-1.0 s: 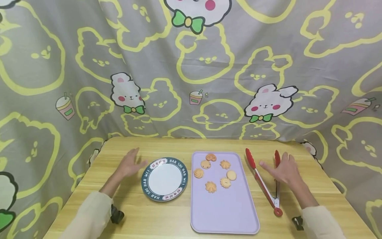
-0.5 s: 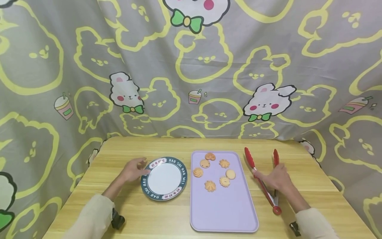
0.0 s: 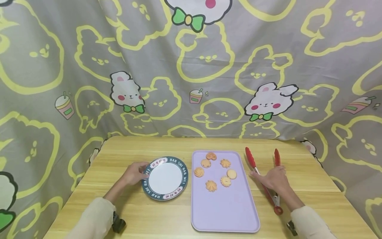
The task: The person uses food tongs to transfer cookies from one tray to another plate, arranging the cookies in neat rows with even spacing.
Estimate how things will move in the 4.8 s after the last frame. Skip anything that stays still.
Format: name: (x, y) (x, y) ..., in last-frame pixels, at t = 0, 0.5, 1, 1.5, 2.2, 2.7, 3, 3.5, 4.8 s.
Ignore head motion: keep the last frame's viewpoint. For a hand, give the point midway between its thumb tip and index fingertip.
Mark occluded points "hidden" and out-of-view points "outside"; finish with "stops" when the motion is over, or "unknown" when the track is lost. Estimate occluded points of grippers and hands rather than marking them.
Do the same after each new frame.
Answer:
red-tipped metal tongs: (269, 180) (272, 176) (268, 164) (258, 169) (252, 172) (252, 173) (252, 173) (246, 167) (197, 165)
flower-shaped cookie: (226, 163) (226, 163) (226, 163) (226, 163) (226, 163) (225, 163) (225, 162) (220, 158) (173, 159)
right hand: (269, 171) (270, 168) (267, 161) (253, 169) (246, 173) (246, 177) (246, 177) (240, 172) (190, 169)

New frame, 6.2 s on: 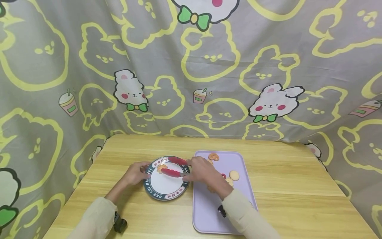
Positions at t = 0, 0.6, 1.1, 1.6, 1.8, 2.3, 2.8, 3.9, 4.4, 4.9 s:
red-tipped metal tongs: (190, 171) (215, 171) (227, 176) (229, 178) (229, 178) (227, 175) (213, 170) (196, 172) (205, 171) (222, 170)
round swirl cookie: (202, 173) (202, 173) (202, 173) (201, 172) (202, 172) (200, 168) (188, 164) (173, 169) stops
right hand: (185, 173) (208, 172) (219, 179) (222, 182) (222, 182) (219, 179) (207, 174) (191, 177) (199, 173) (216, 172)

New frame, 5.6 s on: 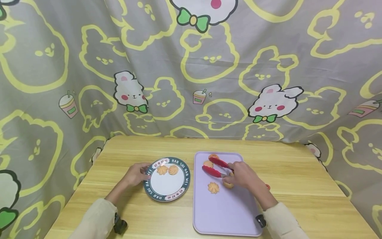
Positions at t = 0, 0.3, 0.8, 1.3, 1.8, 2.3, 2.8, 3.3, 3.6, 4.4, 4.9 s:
red-tipped metal tongs: (232, 173) (232, 173) (231, 172) (223, 169) (205, 169) (189, 175) (180, 181) (179, 181) (190, 180) (226, 172) (233, 170)
round smiley-face cookie: (208, 165) (208, 164) (207, 163) (199, 160) (180, 162) (164, 171) (157, 178) stops
right hand: (226, 178) (226, 178) (225, 177) (217, 174) (199, 173) (183, 178) (175, 185) (175, 185) (184, 182) (220, 172) (229, 172)

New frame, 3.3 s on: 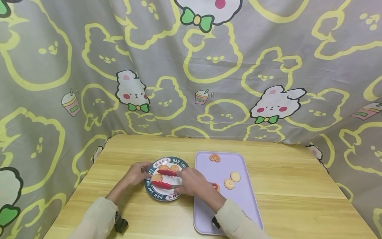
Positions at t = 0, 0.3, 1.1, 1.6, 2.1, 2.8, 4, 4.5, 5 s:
red-tipped metal tongs: (181, 181) (191, 180) (227, 172) (234, 171) (234, 170) (234, 169) (201, 176) (196, 182) (194, 183)
brown pretzel-shaped cookie: (215, 158) (215, 158) (215, 158) (215, 158) (215, 158) (214, 156) (178, 168) (171, 176) (170, 179)
right hand: (176, 185) (186, 182) (221, 172) (230, 173) (231, 172) (229, 169) (196, 180) (190, 187) (188, 188)

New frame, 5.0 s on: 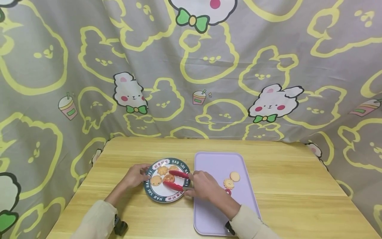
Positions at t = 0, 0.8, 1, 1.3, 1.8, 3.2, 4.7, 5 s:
red-tipped metal tongs: (193, 184) (221, 182) (230, 185) (239, 192) (242, 195) (237, 191) (203, 180) (203, 180)
ridged leaf-shaped cookie: (214, 189) (214, 189) (214, 189) (214, 189) (214, 188) (210, 182) (180, 176) (180, 178)
right hand: (187, 189) (214, 184) (222, 186) (231, 192) (234, 196) (230, 192) (197, 185) (197, 185)

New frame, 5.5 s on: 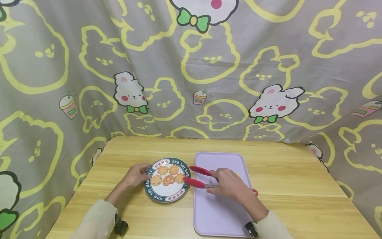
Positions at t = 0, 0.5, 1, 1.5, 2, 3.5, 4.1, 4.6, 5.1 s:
red-tipped metal tongs: (215, 182) (235, 188) (253, 194) (257, 198) (257, 198) (215, 185) (194, 190) (187, 192) (194, 190)
pale scalloped sun-face cookie: (229, 185) (229, 185) (229, 185) (229, 185) (228, 184) (187, 177) (167, 184) (161, 189) (162, 190)
right hand: (209, 185) (229, 188) (246, 195) (249, 198) (251, 200) (207, 187) (186, 193) (181, 198) (186, 193)

